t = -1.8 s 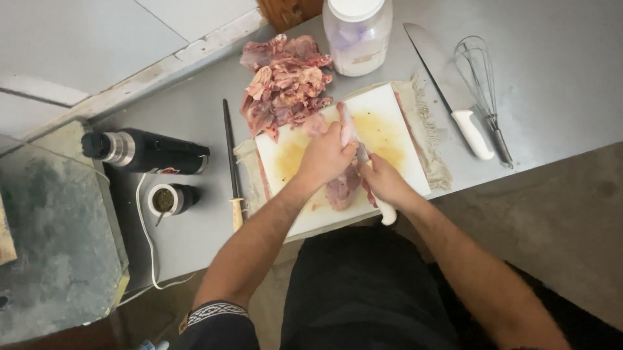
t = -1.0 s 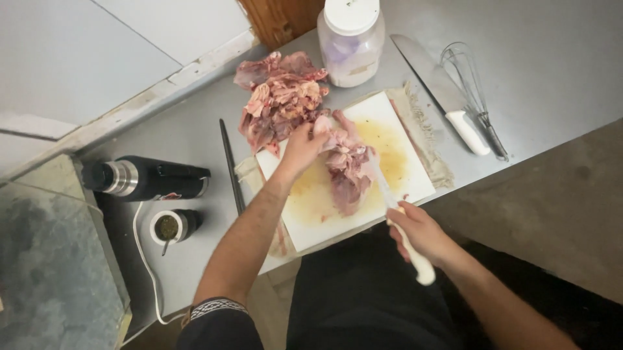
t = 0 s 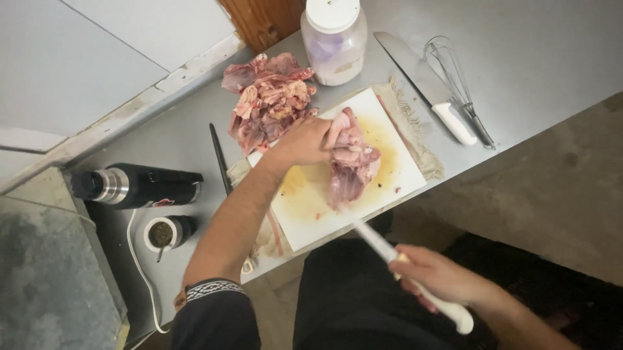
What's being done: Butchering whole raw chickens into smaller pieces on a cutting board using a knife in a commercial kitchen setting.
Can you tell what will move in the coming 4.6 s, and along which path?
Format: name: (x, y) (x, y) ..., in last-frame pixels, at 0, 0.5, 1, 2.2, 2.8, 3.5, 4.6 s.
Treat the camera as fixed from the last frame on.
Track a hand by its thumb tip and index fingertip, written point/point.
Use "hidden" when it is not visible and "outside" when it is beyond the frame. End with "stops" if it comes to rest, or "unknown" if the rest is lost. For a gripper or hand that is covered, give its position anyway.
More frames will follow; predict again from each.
white-handled boning knife: (397, 261) (413, 201) (363, 191) (378, 179) (392, 173) (401, 161) (358, 180)
raw chicken carcass (breast section): (350, 167) (363, 162) (360, 158) (347, 184) (348, 184) (340, 177) (341, 171)
left hand: (334, 159)/(330, 142) (329, 175)/(324, 176) (349, 187)/(344, 186) (338, 166)/(323, 162) (322, 170)/(323, 170) (321, 158)/(318, 167) (301, 157)/(296, 151)
right hand: (388, 267)/(398, 277) (413, 220)/(421, 214) (358, 199)/(366, 195) (365, 198)/(380, 183) (378, 191)/(397, 179) (392, 178)/(404, 162) (357, 183)/(346, 165)

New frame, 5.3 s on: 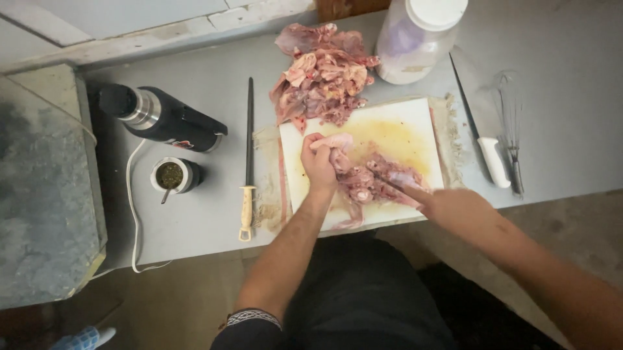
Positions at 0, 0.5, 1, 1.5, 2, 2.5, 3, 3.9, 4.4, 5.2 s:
white-handled boning knife: (414, 199) (404, 219) (395, 217) (376, 214) (365, 198) (386, 223) (392, 205) (371, 178) (355, 174) (398, 192)
raw chicken carcass (breast section): (387, 181) (397, 179) (405, 156) (407, 146) stops
raw chicken back piece with wings: hidden (350, 170) (350, 165) (346, 179) (324, 182) (315, 172) (353, 161) (342, 159) (342, 164) (340, 151)
left hand: (331, 150)/(329, 141) (367, 198)/(355, 161) (363, 187)/(359, 159) (364, 192)/(355, 164) (328, 195)/(334, 169) (302, 183)/(307, 166) (332, 173)/(350, 153) (340, 178)/(337, 159) (338, 178)/(336, 159) (342, 186)/(332, 172)
right hand: (424, 211)/(404, 189) (408, 239)/(406, 215) (394, 226)/(397, 199) (374, 227)/(379, 200) (370, 216)/(363, 190) (397, 250)/(385, 220) (393, 226)/(386, 199) (365, 187)/(382, 177) (354, 183)/(365, 181) (391, 204)/(402, 193)

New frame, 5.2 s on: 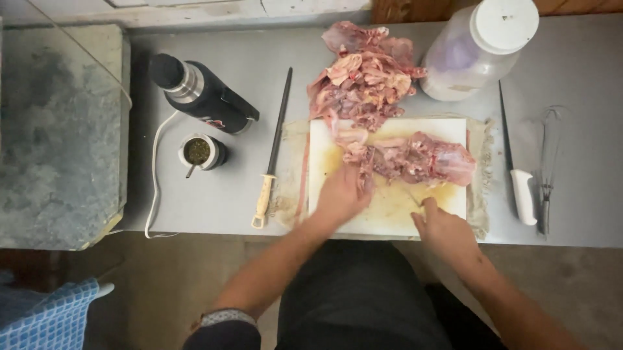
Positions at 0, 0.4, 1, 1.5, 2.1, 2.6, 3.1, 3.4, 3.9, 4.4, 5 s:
white-handled boning knife: (421, 206) (380, 197) (374, 195) (384, 200) (413, 213) (453, 248) (456, 282) (458, 305) outside outside outside
raw chicken back piece with wings: (368, 156) (364, 160) (375, 160) (370, 164) (371, 155) (380, 165) (400, 165) (416, 179) (495, 327) outside outside
left hand: (364, 191)/(357, 175) (346, 210)/(340, 203) (371, 146)/(360, 125) (364, 200)/(358, 190) (340, 187)/(336, 186) (373, 158)/(392, 145) (384, 171)/(422, 140) (405, 191)/(420, 177) (470, 326)/(477, 328) outside outside
right hand: (412, 217)/(424, 208) (382, 206)/(393, 198) (372, 200)/(385, 192) (389, 211)/(402, 206) (413, 226)/(427, 223) (450, 266)/(457, 247) unknown

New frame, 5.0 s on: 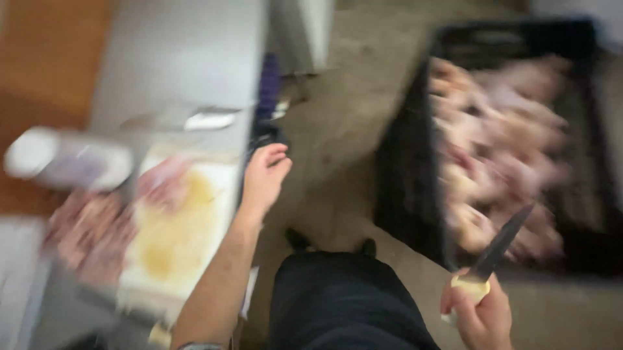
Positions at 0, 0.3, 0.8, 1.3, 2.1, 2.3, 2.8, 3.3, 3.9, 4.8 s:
white-handled boning knife: (480, 272) (318, 206) (187, 164) (192, 155) (203, 174) (175, 177) (191, 191) (192, 204) (183, 203) (183, 200)
raw chicken carcass (breast section): (164, 185) (164, 185) (171, 190) (170, 201) (167, 203) (159, 203) (146, 206) (179, 198) (180, 205) (178, 198)
left hand: (287, 163)/(285, 150) (157, 166)/(156, 171) (149, 187)/(165, 194) (179, 204)/(175, 200) (170, 176)/(174, 189) (166, 174)/(170, 188) (140, 180)/(149, 192) (153, 192)/(161, 192) (156, 221)/(152, 214) (156, 216)/(152, 211)
right hand: (457, 288)/(455, 284) (302, 227)/(302, 238) (178, 177)/(182, 171) (190, 179)/(196, 170) (200, 179)/(213, 181) (173, 185)/(189, 190) (188, 197)/(201, 203) (190, 210)/(201, 215) (177, 209)/(192, 214) (178, 210)/(198, 212)

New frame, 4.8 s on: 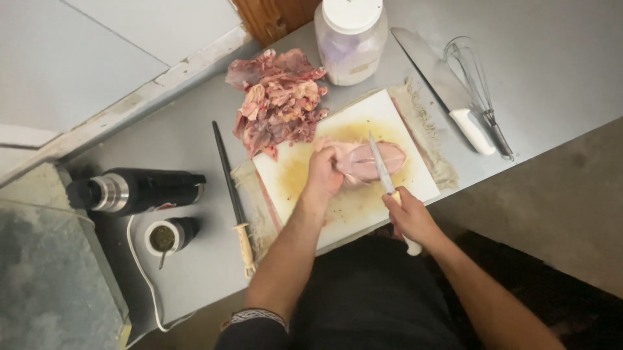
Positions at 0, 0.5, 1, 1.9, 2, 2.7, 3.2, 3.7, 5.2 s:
white-handled boning knife: (391, 192) (378, 211) (388, 213) (371, 196) (379, 197) (388, 191) (395, 227) (376, 239) (387, 171)
raw chicken carcass (breast section): (368, 160) (363, 163) (352, 161) (347, 162) (347, 163) (378, 144) (382, 151) (376, 157) (355, 162)
left hand: (338, 154)/(339, 145) (346, 157)/(348, 152) (337, 177)/(318, 167) (310, 184)/(310, 179) (304, 179)/(305, 174) (378, 164)/(367, 179) (394, 151)/(383, 168) (389, 143)/(380, 156) (380, 136)/(352, 153)
right hand: (382, 199)/(387, 210) (372, 214)/(381, 231) (386, 225)/(396, 232) (366, 203)/(367, 199) (389, 205)/(390, 203) (385, 198)/(385, 208) (388, 234)/(393, 253) (371, 240)/(375, 256) (379, 176)/(384, 195)

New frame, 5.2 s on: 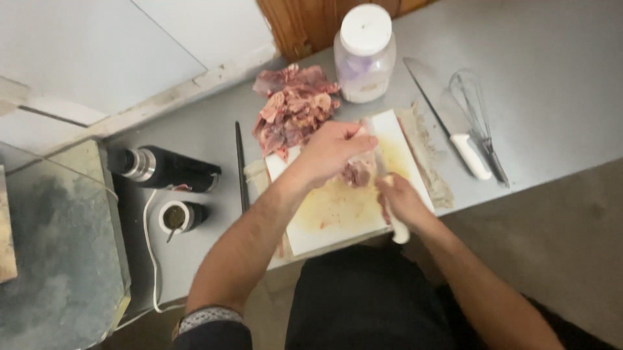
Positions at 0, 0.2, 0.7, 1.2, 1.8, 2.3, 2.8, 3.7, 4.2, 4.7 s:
white-handled boning knife: (385, 177) (376, 249) (375, 205) (330, 188) hidden hidden hidden hidden hidden (130, 250)
raw chicken carcass (breast section): (357, 167) (361, 155) (361, 155) (361, 155) hidden hidden hidden hidden hidden hidden
piece of chicken skin: (360, 136) (353, 116) (272, 106) (187, 151) hidden hidden hidden hidden hidden hidden
left hand: (375, 136)/(348, 147) (359, 111)/(350, 130) (304, 122)/(288, 104) (174, 298)/(170, 288) (83, 304)/(87, 295) (81, 301)/(83, 292) (79, 299)/(82, 290) (88, 297)/(93, 288) (87, 298)/(91, 289) (109, 293)/(123, 282)
right hand: (377, 181)/(380, 199) (373, 246)/(379, 251) (391, 225)/(378, 202) (333, 197)/(322, 176) outside outside outside outside outside (75, 163)/(73, 156)

